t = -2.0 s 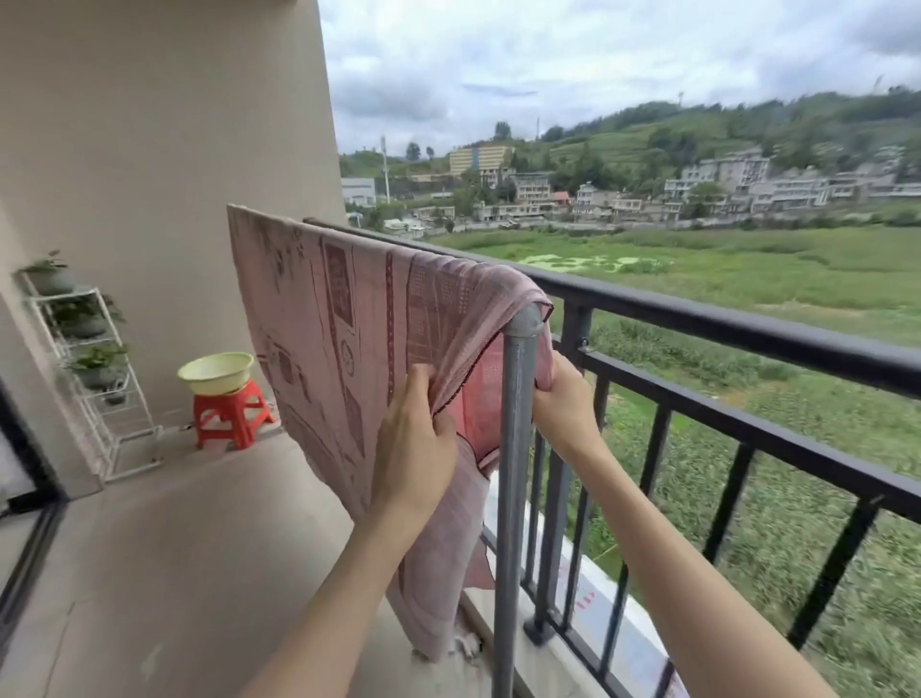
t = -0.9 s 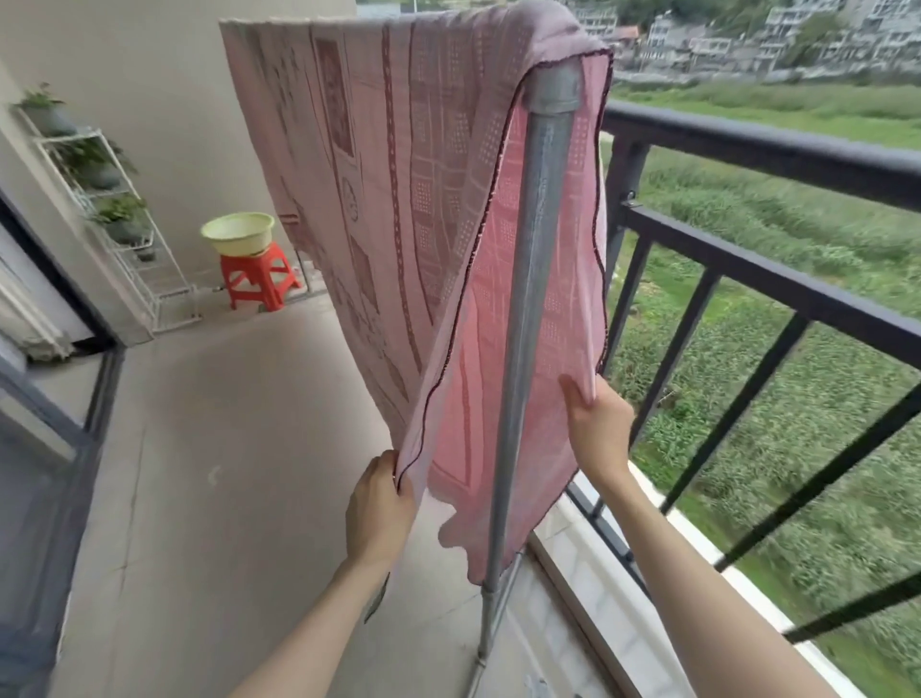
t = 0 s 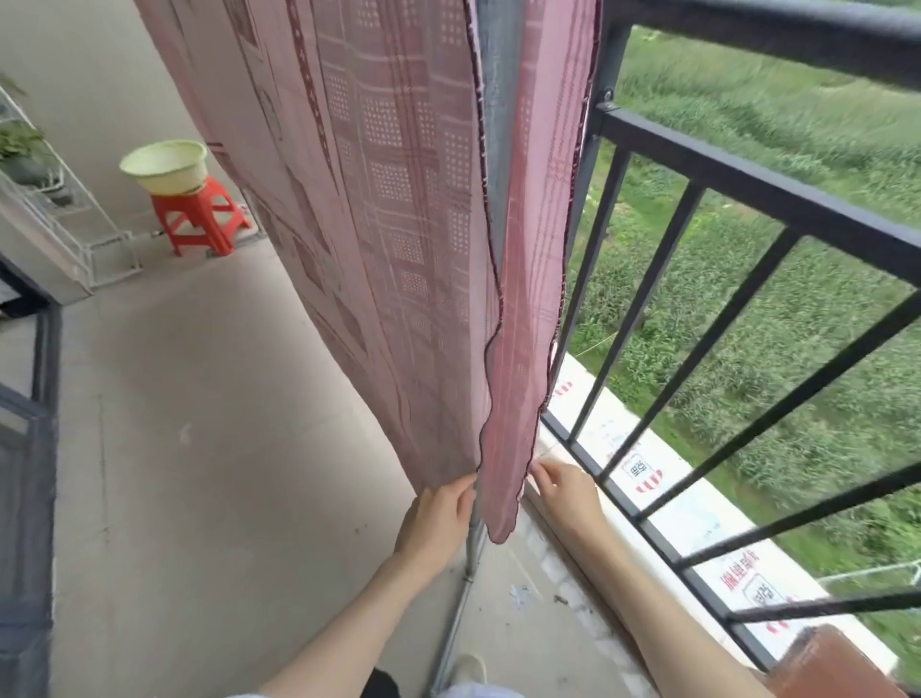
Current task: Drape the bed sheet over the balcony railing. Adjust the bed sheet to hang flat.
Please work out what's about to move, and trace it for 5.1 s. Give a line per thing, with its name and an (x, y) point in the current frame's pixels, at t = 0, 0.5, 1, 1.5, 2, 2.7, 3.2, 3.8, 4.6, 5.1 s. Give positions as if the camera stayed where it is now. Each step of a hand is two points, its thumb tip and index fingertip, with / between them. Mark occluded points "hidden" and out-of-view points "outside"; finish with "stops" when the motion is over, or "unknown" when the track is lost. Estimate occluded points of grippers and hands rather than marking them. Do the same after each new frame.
pink patterned bed sheet: (396, 216) (468, 185) (468, 185) (468, 185) (468, 185) (468, 185) (468, 185) (468, 185) outside outside
left hand: (466, 484)/(478, 471) (338, 487)/(339, 449) (70, 342)/(64, 305) outside outside outside outside outside outside outside
right hand: (535, 464)/(524, 481) (370, 487)/(375, 470) (121, 301)/(139, 263) (5, 69)/(13, 23) outside outside outside outside outside outside

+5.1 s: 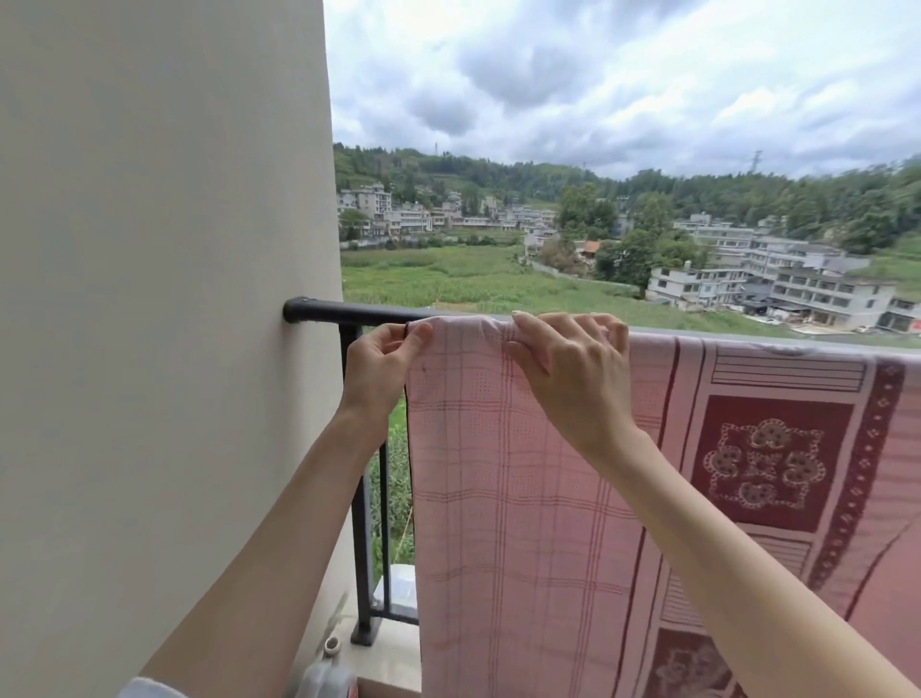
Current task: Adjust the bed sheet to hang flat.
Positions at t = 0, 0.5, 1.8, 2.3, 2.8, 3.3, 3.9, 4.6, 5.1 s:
pink patterned bed sheet: (633, 518) (648, 514) (544, 667) outside outside outside outside outside outside
left hand: (431, 323)/(433, 327) (454, 387)/(441, 376) outside outside outside outside outside outside outside
right hand: (508, 341)/(516, 316) (483, 478)/(491, 426) outside outside outside outside outside outside outside

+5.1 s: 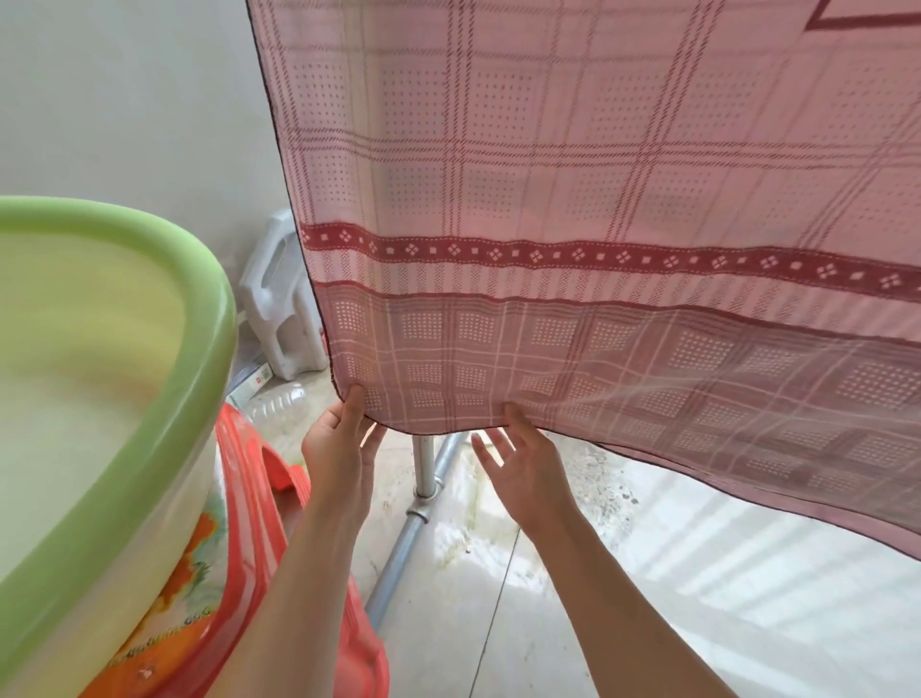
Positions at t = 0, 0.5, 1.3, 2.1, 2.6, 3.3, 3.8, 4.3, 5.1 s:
pink patterned bed sheet: (597, 230) (623, 221) (672, 244) (682, 244) (762, 292) (734, 297) (855, 284) outside outside
left hand: (359, 388)/(369, 392) (370, 382)/(368, 378) (389, 383)/(388, 384) (588, 437)/(562, 437) (707, 465)/(703, 453) (602, 424)/(600, 424) (629, 425)/(631, 423) outside (900, 508)/outside
right hand: (499, 407)/(496, 400) (626, 410)/(620, 407) (808, 461)/(793, 448) (797, 483)/(779, 461) (817, 506)/(787, 480) (804, 496)/(782, 480) outside outside outside

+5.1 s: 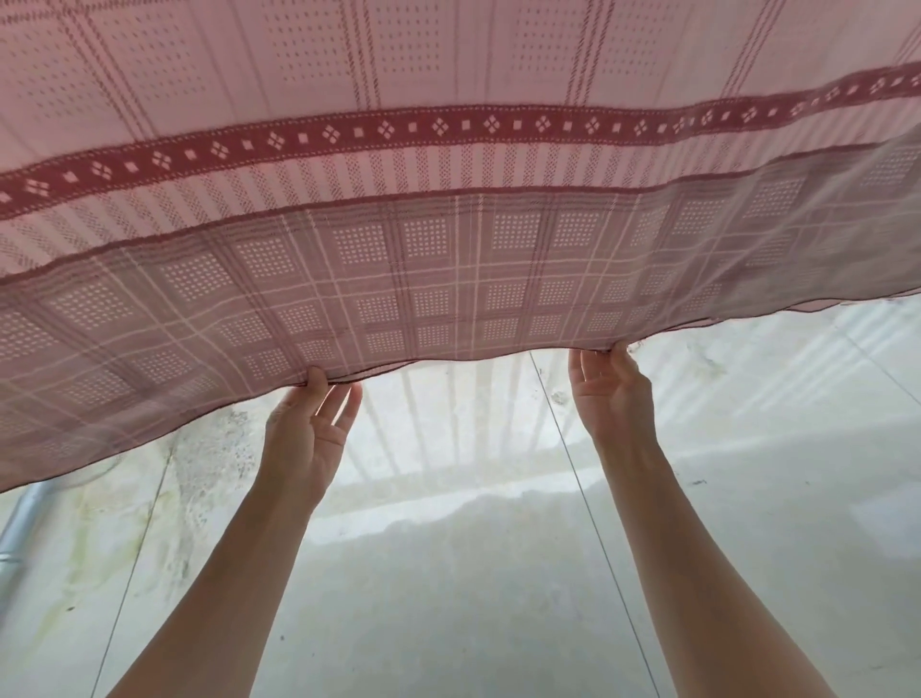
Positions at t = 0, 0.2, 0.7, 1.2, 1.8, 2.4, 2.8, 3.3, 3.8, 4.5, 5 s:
pink patterned bed sheet: (446, 187) (449, 190) (457, 181) (454, 193) (420, 205) (424, 215) (433, 204) (546, 196) (572, 180) (552, 150) (564, 164)
left hand: (327, 368)/(325, 369) (335, 365)/(336, 367) (414, 358)/(421, 333) (434, 381)/(425, 369) (320, 390)/(319, 380) (367, 393)/(360, 390) (401, 393)/(397, 384) (492, 349)/(494, 346) (458, 313)/(457, 316) (464, 344)/(462, 344) (462, 338)/(462, 351)
right hand: (607, 337)/(609, 334) (609, 337)/(612, 325) (561, 321)/(546, 308) (568, 349)/(570, 340) (532, 359)/(525, 341) (521, 355)/(518, 344) (517, 349)/(513, 336) (667, 337)/(653, 330) (725, 310)/(711, 310) (754, 349)/(750, 340) (756, 365)/(756, 351)

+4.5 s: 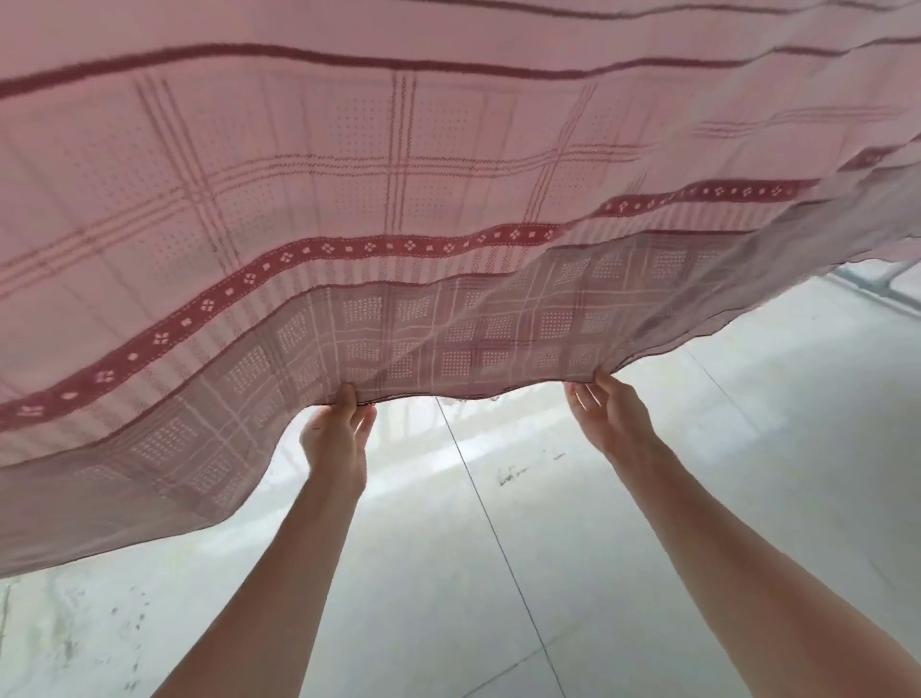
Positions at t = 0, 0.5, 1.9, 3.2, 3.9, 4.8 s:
pink patterned bed sheet: (417, 209) (429, 221) (683, 221) (740, 204) (750, 190) (787, 183)
left hand: (354, 387)/(352, 389) (352, 380)/(353, 394) (621, 360)/(630, 355) (702, 329)/(714, 323) (676, 336)/(688, 333) (710, 302)/(705, 298)
right hand: (584, 368)/(581, 362) (587, 378)/(585, 369) (736, 297)/(719, 295) (761, 295)/(754, 287) (750, 308)/(748, 299) (846, 244)/(812, 256)

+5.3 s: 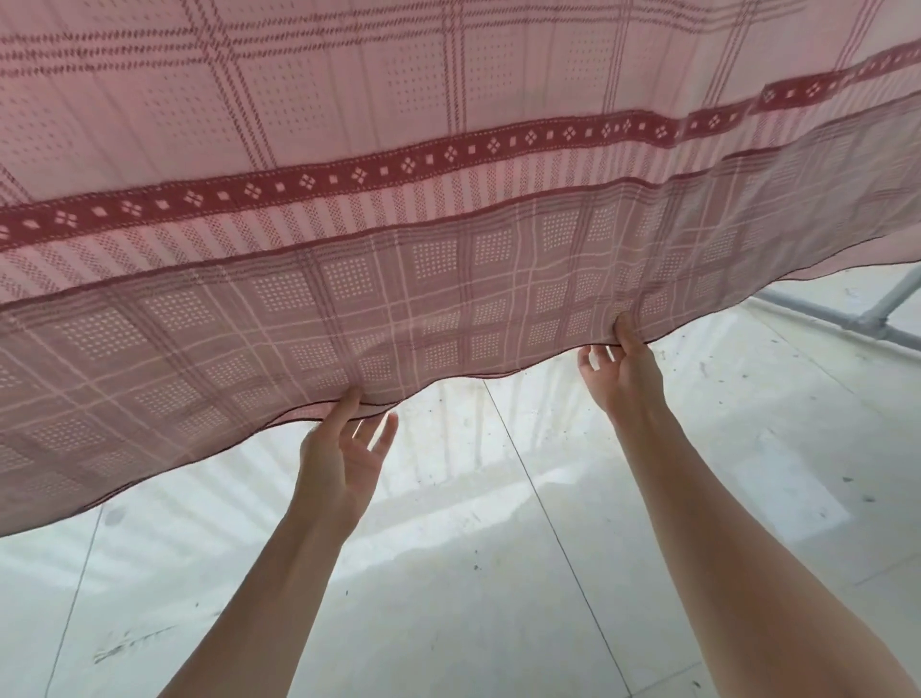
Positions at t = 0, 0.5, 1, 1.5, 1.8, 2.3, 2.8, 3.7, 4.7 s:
pink patterned bed sheet: (417, 194) (375, 182) (333, 185) (337, 202) (330, 196) (399, 160) (593, 133) (678, 101) (642, 127)
left hand: (364, 389)/(360, 391) (326, 389)/(310, 399) (293, 375)/(285, 366) (310, 369)/(317, 351) (335, 367)/(339, 349) (332, 375)/(327, 362) (519, 313)/(508, 303) (669, 306)/(669, 293) (616, 277)/(615, 283)
right hand: (610, 313)/(609, 309) (583, 315)/(551, 317) (419, 352)/(410, 332) (409, 362)/(401, 348) (395, 357)/(392, 347) (586, 287)/(552, 274) (716, 277)/(699, 282) (729, 273)/(724, 273) (696, 233)/(710, 226)

